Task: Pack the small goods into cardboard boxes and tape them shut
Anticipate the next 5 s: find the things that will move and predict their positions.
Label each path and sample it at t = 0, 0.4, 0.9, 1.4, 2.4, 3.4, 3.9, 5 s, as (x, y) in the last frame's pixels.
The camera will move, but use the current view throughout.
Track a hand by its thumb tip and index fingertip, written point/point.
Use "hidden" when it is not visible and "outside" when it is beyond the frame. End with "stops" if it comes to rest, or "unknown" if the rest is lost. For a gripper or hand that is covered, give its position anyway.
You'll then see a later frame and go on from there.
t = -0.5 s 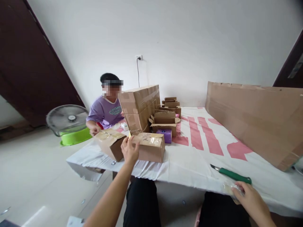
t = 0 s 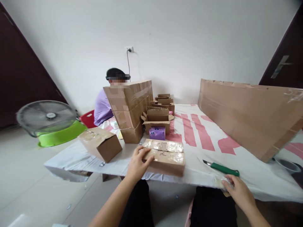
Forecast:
small taped cardboard box with black print: (163, 158) (173, 161) (172, 162) (173, 165) (172, 162) (173, 162) (170, 164) (170, 164)
green utility knife: (223, 168) (222, 169) (220, 152) (167, 145) (197, 149) (222, 166) stops
left hand: (151, 155)/(150, 150) (158, 157)/(158, 153) (157, 157)/(151, 147) (157, 157)/(153, 148) (157, 157)/(153, 148) (156, 157)/(153, 148) (153, 163)/(154, 149) (157, 165)/(155, 149)
right hand: (224, 179)/(225, 177) (229, 171)/(231, 167) (222, 155)/(219, 152) (171, 146)/(168, 143) (203, 150)/(202, 149) (199, 164)/(196, 155) (193, 173)/(193, 174) (171, 151)/(168, 150)

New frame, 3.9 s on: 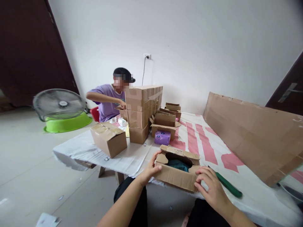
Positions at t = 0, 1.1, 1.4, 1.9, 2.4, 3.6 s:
right hand: (198, 182)/(198, 183) (176, 157)/(174, 155) (176, 157)/(174, 156) (175, 154)/(173, 156) (177, 155)/(174, 156) (175, 152)/(174, 154)

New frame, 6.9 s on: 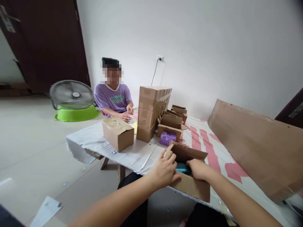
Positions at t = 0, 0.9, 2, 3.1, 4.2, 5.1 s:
small taped cardboard box with black print: (189, 172) (186, 158) (191, 165) (186, 156) (178, 155) (173, 128)
turquoise snack packet: (183, 168) (201, 137) (203, 143) (183, 180) stops
left hand: (181, 178)/(175, 166) (178, 154)/(176, 147) (192, 138)/(190, 132) (175, 146)/(172, 142) (165, 150)/(165, 149) (170, 182)/(176, 169)
right hand: (192, 174)/(188, 170) (213, 135)/(211, 137) (212, 142)/(209, 139) (195, 178)/(198, 175) (194, 178)/(197, 175) (192, 181)/(192, 175)

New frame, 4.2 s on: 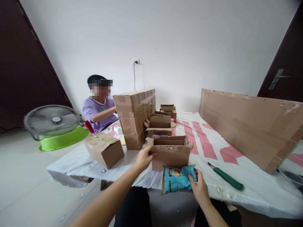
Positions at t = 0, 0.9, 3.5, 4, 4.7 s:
small taped cardboard box with black print: (171, 154) (161, 129) stops
turquoise snack packet: (179, 179) (177, 178) (156, 143) stops
small taped cardboard box: (104, 149) (104, 149) hidden (164, 161) (162, 161)
small cardboard box with shiny tape: hidden hidden (91, 142) (91, 142) (103, 143)
left hand: (155, 154)/(154, 153) (166, 185)/(169, 170) unknown
right hand: (190, 174)/(193, 169) (188, 177)/(188, 171) (185, 180)/(185, 178) stops

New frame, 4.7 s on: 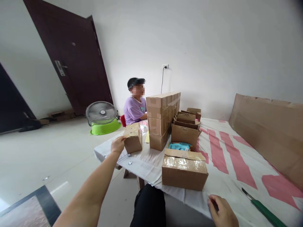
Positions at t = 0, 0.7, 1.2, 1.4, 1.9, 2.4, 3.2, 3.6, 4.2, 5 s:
green utility knife: (263, 209) (263, 209) (263, 209) (263, 209) (263, 209) (263, 209) (249, 175) (196, 173) (248, 190) (246, 193)
small taped cardboard box: (185, 170) (185, 170) (184, 169) (185, 168) (190, 171) (202, 186) (205, 187) (205, 188) (203, 186) (203, 186)
small cardboard box with shiny tape: (133, 137) (148, 161) stops
left hand: (125, 139)/(128, 137) (129, 158)/(132, 157) (158, 171)/(163, 164) (181, 174)/(184, 164) (184, 179)/(191, 174) (196, 188)/(201, 187) (184, 179)/(179, 161) stops
right hand: (209, 201)/(209, 199) (209, 202)/(209, 200) (209, 201)/(209, 200) (209, 202)/(209, 200) (211, 201)/(210, 201) (235, 211)/(232, 209) (254, 181)/(249, 173) (203, 174)/(195, 167) (257, 194)/(247, 188) (255, 199)/(245, 190)

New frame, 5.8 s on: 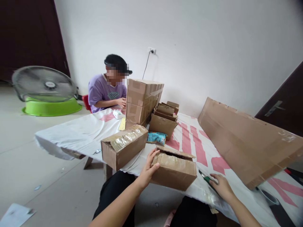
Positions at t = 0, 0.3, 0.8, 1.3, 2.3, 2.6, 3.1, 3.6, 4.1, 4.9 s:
green utility knife: (208, 180) hidden hidden hidden hidden (216, 186) stops
left hand: (158, 163)/(159, 151) (158, 163)/(159, 151) (159, 163)/(161, 153) (159, 163)/(162, 154) (160, 163)/(162, 154) (160, 165)/(161, 161) (158, 167)/(161, 159) (159, 167)/(161, 160) (163, 173)/(162, 155) (173, 157)/(176, 161)
right hand: (211, 179)/(209, 175) (200, 168)/(199, 161) (188, 164)/(186, 158) (176, 154)/(174, 158) (178, 159)/(174, 155) (179, 170)/(176, 170) (177, 186)/(175, 187) (181, 184)/(176, 175) (180, 177)/(177, 175) (180, 159)/(179, 161)

